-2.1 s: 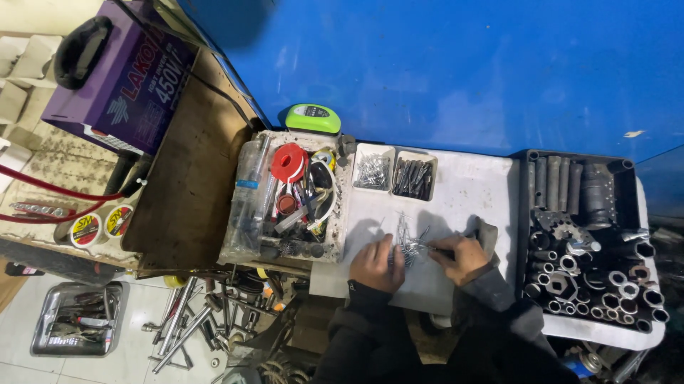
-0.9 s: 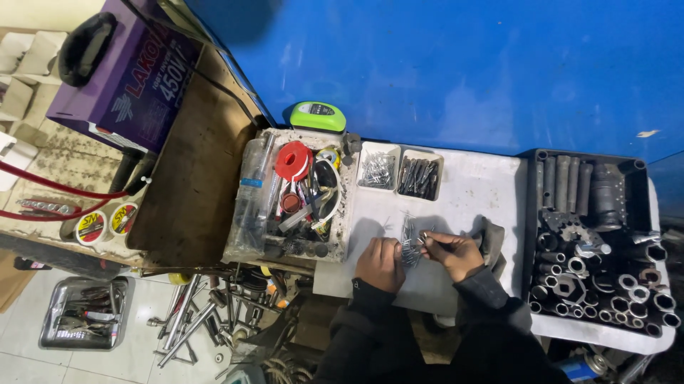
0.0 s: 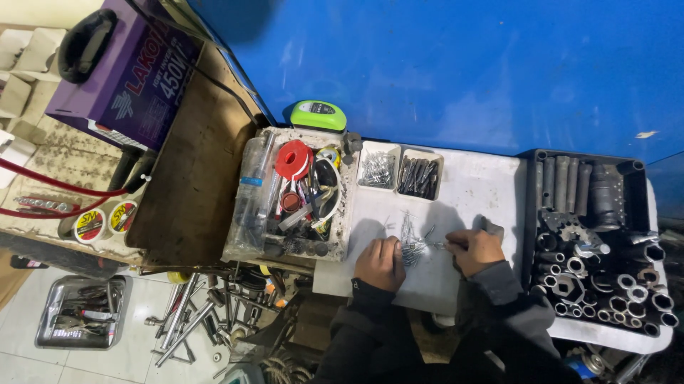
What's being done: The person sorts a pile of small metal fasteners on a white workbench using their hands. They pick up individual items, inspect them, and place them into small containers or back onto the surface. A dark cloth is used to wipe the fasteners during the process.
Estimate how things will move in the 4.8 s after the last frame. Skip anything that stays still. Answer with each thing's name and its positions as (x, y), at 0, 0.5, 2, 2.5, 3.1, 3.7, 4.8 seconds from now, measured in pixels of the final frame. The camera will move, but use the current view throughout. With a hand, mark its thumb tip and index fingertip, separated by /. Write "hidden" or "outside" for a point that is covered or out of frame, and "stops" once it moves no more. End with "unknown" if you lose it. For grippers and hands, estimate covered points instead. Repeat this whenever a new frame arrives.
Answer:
small bunch of thin metal bits: (439, 245) (421, 236) (387, 238) (391, 226) (404, 188) hidden hidden
left hand: (398, 244)/(397, 242) (394, 244)/(393, 241) (386, 245)/(390, 257) (389, 248)/(390, 240) (379, 251)/(381, 232) (380, 249)/(382, 232) (389, 243)/(389, 238)
right hand: (450, 247)/(449, 239) (425, 243)/(426, 233) (384, 243)/(383, 245) (385, 230)/(383, 232) (405, 194)/(406, 188) (431, 252)/(434, 240) (430, 241)/(435, 244)

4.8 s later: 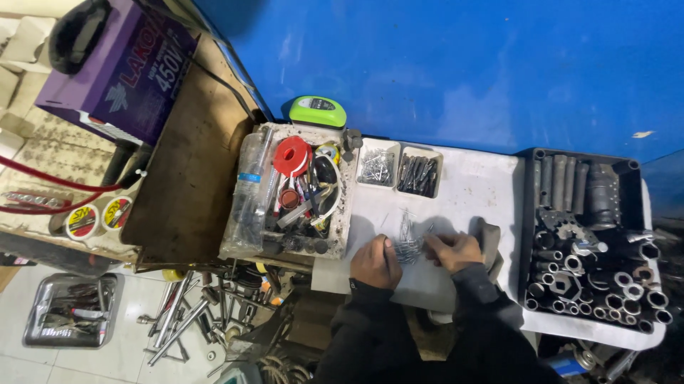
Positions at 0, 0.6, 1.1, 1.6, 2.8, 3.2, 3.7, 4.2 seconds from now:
right hand: (427, 239)/(432, 243) (438, 243)/(435, 235) (437, 239)/(434, 229) (434, 239)/(434, 228) (454, 243)/(447, 236) (443, 252)/(443, 243) (428, 243)/(427, 233) (428, 241)/(433, 233)

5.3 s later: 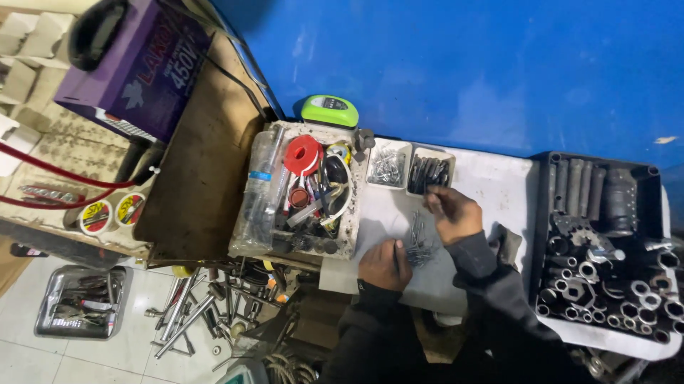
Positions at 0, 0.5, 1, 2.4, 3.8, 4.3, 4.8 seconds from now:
right hand: (427, 197)/(426, 192) (444, 251)/(445, 242) (442, 242)/(443, 233) (437, 258)/(436, 253) (439, 237)/(435, 230) (440, 240)/(436, 231) (441, 241)/(449, 236)

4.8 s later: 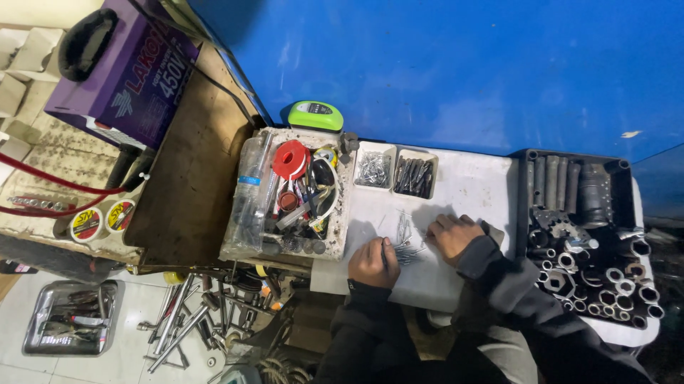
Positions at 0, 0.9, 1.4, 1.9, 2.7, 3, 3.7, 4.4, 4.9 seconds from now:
small bunch of metal fasteners: (417, 240) (406, 250) (405, 248) (411, 247) (408, 249) (409, 251) (405, 183) hidden hidden
left hand: (385, 240)/(384, 242) (399, 248)/(401, 238) (400, 250)/(403, 239) (406, 253)/(409, 243) (406, 254)/(404, 245) (406, 253)/(403, 252) (387, 250)/(388, 244) stops
right hand: (428, 241)/(435, 236) (411, 264)/(405, 258) (409, 261)/(404, 255) (412, 256)/(409, 251) (414, 255)/(409, 250) (413, 258)/(409, 252) (406, 187)/(406, 184) (412, 266)/(411, 259) (409, 256)/(411, 249)

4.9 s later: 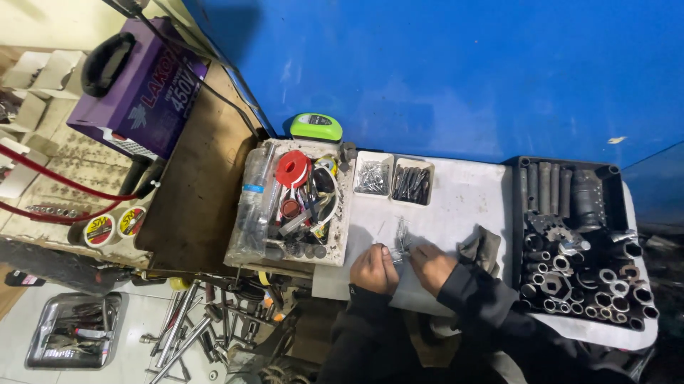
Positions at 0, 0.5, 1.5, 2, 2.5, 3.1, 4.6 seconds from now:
bunch of silver rivets: (402, 233) (402, 233) (407, 234) (406, 237) (409, 241) (410, 236) (375, 181)
right hand: (410, 262)/(412, 255) (404, 208)/(404, 210) (398, 241)/(413, 236) (400, 237)/(406, 234) (409, 236)/(413, 233) (411, 230)/(409, 228) (401, 157)/(381, 163)

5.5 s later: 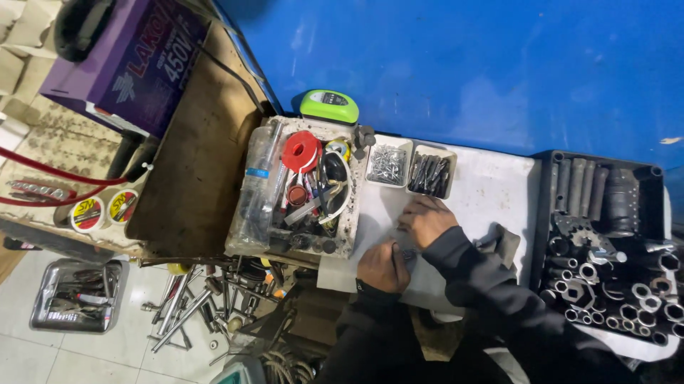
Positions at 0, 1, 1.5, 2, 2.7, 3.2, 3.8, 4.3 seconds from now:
small bunch of silver rivets: hidden (420, 234) (420, 234) (420, 234) (420, 236) (423, 234) (427, 230) (400, 170)
right hand: (400, 224)/(403, 223) (418, 187)/(421, 178) (430, 219)/(430, 217) (427, 221)/(431, 217) (420, 230)/(428, 231) (423, 236)/(427, 235) (424, 230)/(432, 228) (403, 168)/(402, 168)

